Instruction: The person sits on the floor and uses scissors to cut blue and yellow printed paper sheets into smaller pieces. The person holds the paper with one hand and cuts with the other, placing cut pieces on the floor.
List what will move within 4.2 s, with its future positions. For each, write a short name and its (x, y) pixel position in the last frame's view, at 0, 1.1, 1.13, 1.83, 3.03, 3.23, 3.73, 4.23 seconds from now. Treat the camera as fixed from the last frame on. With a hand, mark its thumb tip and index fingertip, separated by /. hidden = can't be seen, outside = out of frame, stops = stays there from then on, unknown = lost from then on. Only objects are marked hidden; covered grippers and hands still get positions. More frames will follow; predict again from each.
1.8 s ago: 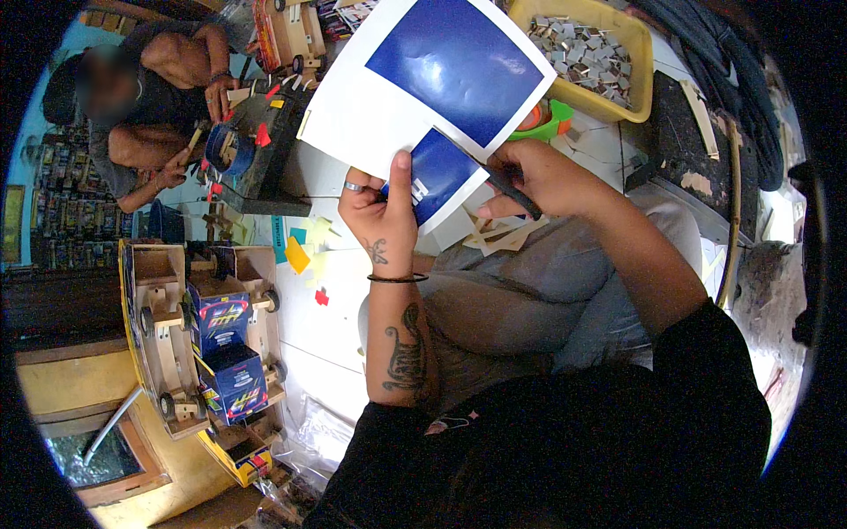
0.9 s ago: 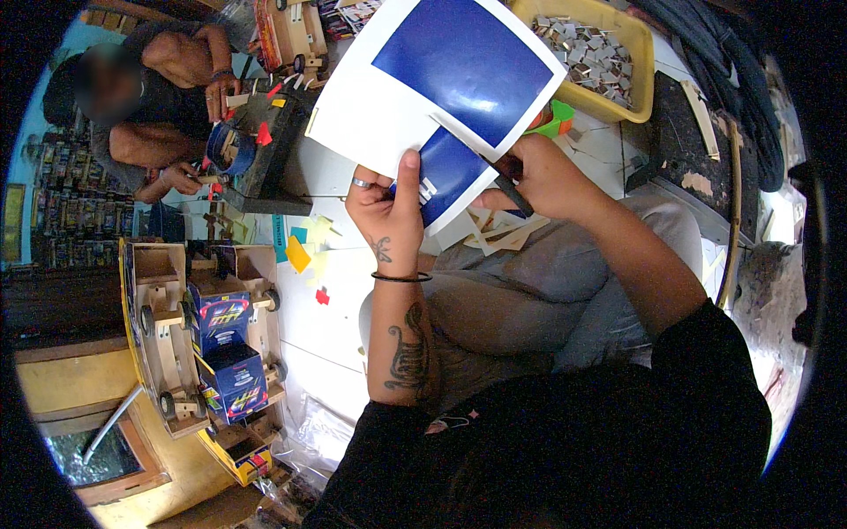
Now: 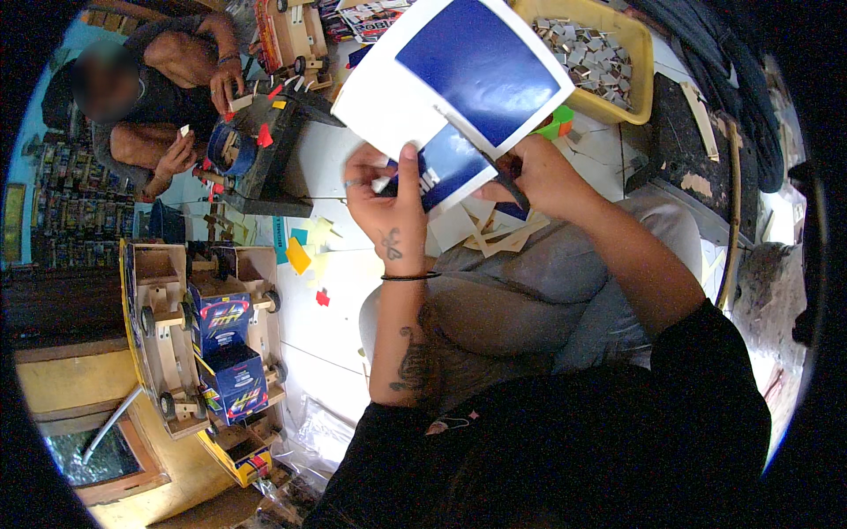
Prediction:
black-handled scissors: (500, 175) (472, 205) (473, 205) (478, 196) (484, 197) stops
blue BISMILLAH paper strip: (421, 177) (333, 161) (332, 157) (347, 158) (364, 161) stops
white sheet with large blue rectangle: (476, 70) (438, 174) (440, 174) (477, 156) (481, 160) stops
left hand: (410, 145)/(387, 149) (351, 160)/(357, 160) (354, 161)/(360, 160) (396, 173)/(377, 164) (407, 172)/(392, 160) (406, 172)/(391, 161) (407, 172)/(390, 160) (413, 175)/(397, 160)
right hand: (476, 194)/(472, 148) (477, 247)/(492, 234) (477, 247)/(493, 234) (478, 239)/(504, 215) (480, 237)/(504, 211) stops

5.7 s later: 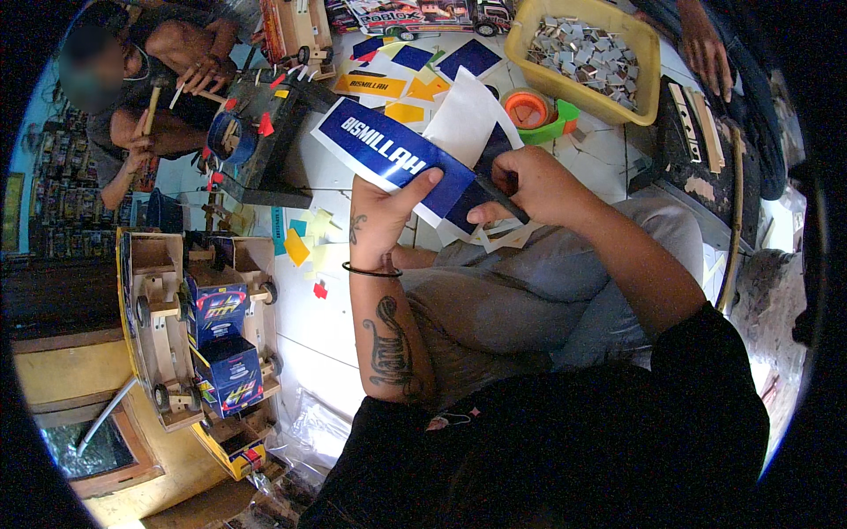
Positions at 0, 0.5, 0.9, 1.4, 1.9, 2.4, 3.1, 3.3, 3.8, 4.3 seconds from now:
black-handled scissors: (490, 186) (491, 187) (493, 186) (495, 184) (515, 116) (543, 85) (573, 85) (534, 105) (532, 114) (477, 179)
blue BISMILLAH paper strip: (389, 151) (397, 149) (397, 149) (406, 150) (435, 158) (464, 183) (452, 106) (424, 173) (415, 183) (351, 196)
white sheet with large blue rectangle: (490, 153) (497, 144) (453, 144) (457, 141) (479, 189) stops
left hand: (436, 173)/(419, 153) (447, 180)/(428, 155) (446, 179)/(428, 156) (455, 184)/(442, 161) (475, 214)/(470, 178) (480, 244)/(478, 217) (400, 179)/(431, 126) (466, 150)/(467, 146) (473, 149)/(476, 175) (389, 138)/(418, 163)
right hand: (474, 227)/(504, 196) (473, 221)/(505, 191) (474, 220)/(509, 193) (480, 211)/(509, 189) (500, 152)/(489, 142) (521, 108)/(519, 92) (528, 104)/(535, 86) (500, 135)/(514, 101) (499, 138)/(517, 97) (469, 218)/(485, 191)

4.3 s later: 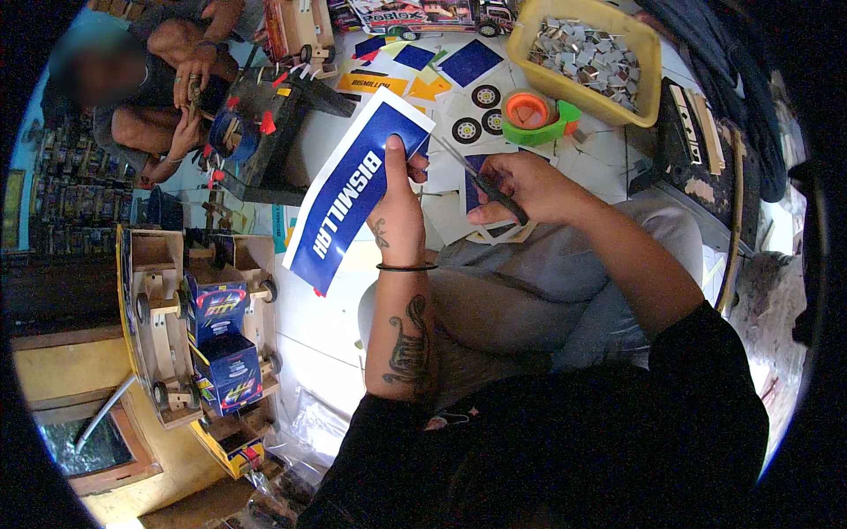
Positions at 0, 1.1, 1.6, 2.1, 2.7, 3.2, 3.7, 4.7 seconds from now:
black-handled scissors: (479, 179) (483, 170) (483, 169) (486, 169) (490, 167) (491, 163) (494, 161) (503, 160)
blue BISMILLAH paper strip: (353, 194) (371, 196) (372, 196) (373, 197) (380, 196) (388, 195) (391, 197) (403, 198)
left hand: (392, 137)/(421, 162) (421, 137)/(441, 163) (423, 139)/(442, 167) (425, 139)/(442, 171) (436, 142)/(449, 170) (448, 144)/(458, 166) (454, 145)/(460, 168) (463, 145)/(474, 175)
right hand: (471, 218)/(487, 191) (469, 209)/(498, 194) (471, 210)/(501, 195) (471, 210)/(508, 193) (475, 206)/(506, 187) (471, 202)/(508, 187) (474, 198)/(511, 184) (493, 187)/(510, 178)

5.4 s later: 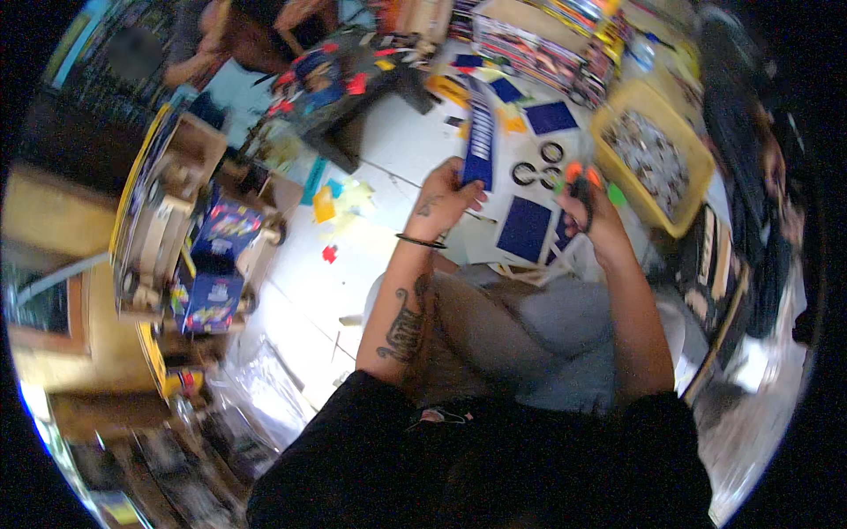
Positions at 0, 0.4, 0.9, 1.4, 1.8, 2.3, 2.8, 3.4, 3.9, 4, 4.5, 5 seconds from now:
black-handled scissors: (582, 189) (582, 181) (577, 183) (590, 173) (612, 161) (591, 175) (654, 160) (610, 169) (553, 204) (560, 203) stops
blue BISMILLAH paper strip: (480, 138) (358, 217) (313, 194) (327, 199) stops
white sheet with large blue rectangle: (525, 229) (525, 229) (525, 229) (525, 229) (529, 228) (527, 145) (574, 178) (554, 154) (491, 119) (494, 122) (504, 124) (506, 122)
left hand: (481, 184)/(478, 178) (348, 244)/(347, 235) (314, 225)/(317, 221) (415, 219)/(406, 209) (508, 235)/(483, 227) (494, 174)/(490, 183) (441, 187)/(478, 191) (502, 161)/(498, 158) (445, 135)/(438, 131) (449, 136)/(442, 133) stops
right hand: (560, 195)/(564, 194) (560, 195)/(564, 189) (555, 197)/(561, 192) (566, 184)/(571, 183) (588, 170)/(587, 172) (565, 179)/(571, 176) (619, 185)/(623, 161) (582, 184)/(600, 160) (532, 231)/(550, 231) stops

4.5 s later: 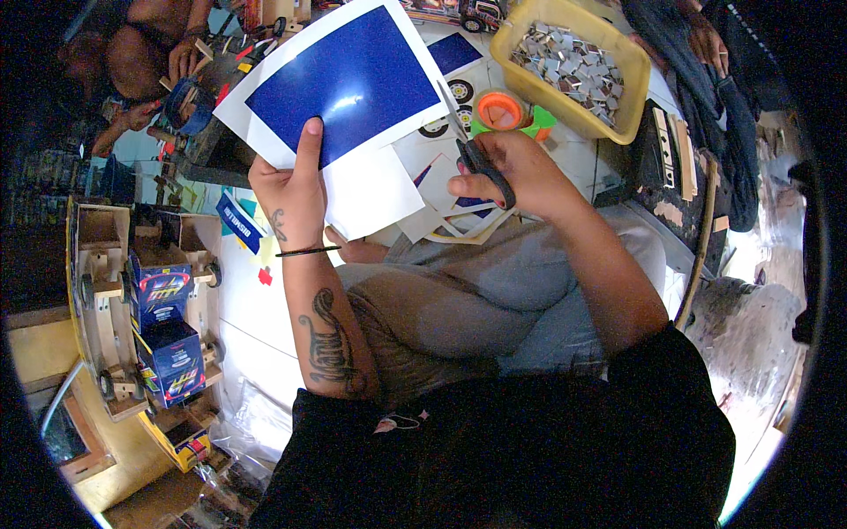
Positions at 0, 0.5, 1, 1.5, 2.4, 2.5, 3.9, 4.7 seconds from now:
white sheet with large blue rectangle: (345, 87) (344, 86) (343, 85) (349, 89) (360, 96) (363, 96) (395, 100) (413, 101)
right hand: (445, 190)/(473, 180) (446, 189)/(471, 176) (443, 188)/(478, 174) (441, 186)/(475, 174) (440, 189)/(477, 178) (439, 188)/(476, 177) (450, 169)/(473, 158) (453, 167)/(477, 147)

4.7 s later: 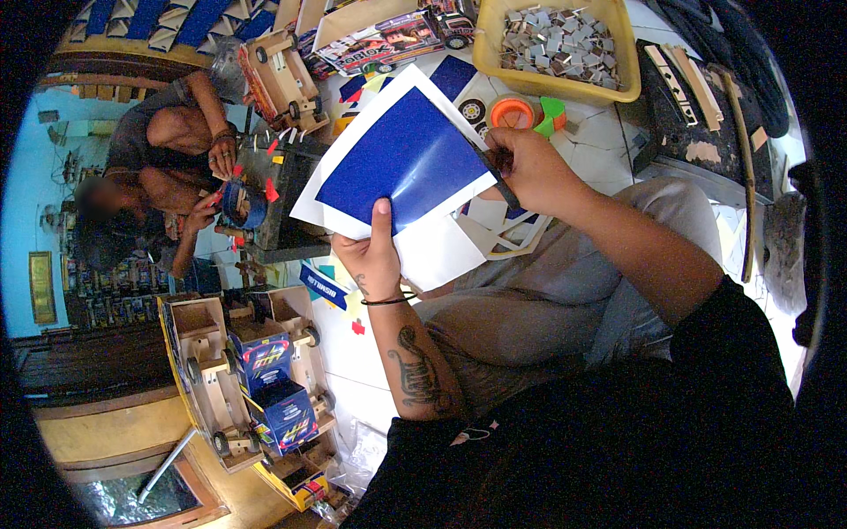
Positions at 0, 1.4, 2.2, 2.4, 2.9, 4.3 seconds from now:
black-handled scissors: (490, 164) (498, 153) (507, 103) (509, 84) (514, 101) (465, 187)
white sheet with large blue rectangle: (402, 164) (422, 166) (424, 166) (464, 200) (432, 140) (360, 173)
left hand: (382, 199)/(373, 192) (401, 199)/(393, 193) (406, 198)/(400, 194) (436, 216)/(434, 210) (340, 228)/(372, 164) (360, 190)/(359, 190)
right hand: (472, 195)/(490, 168) (480, 172)/(500, 162) (480, 134)/(488, 136) (495, 126)/(491, 115) (490, 138)/(497, 112) (462, 233)/(496, 206)

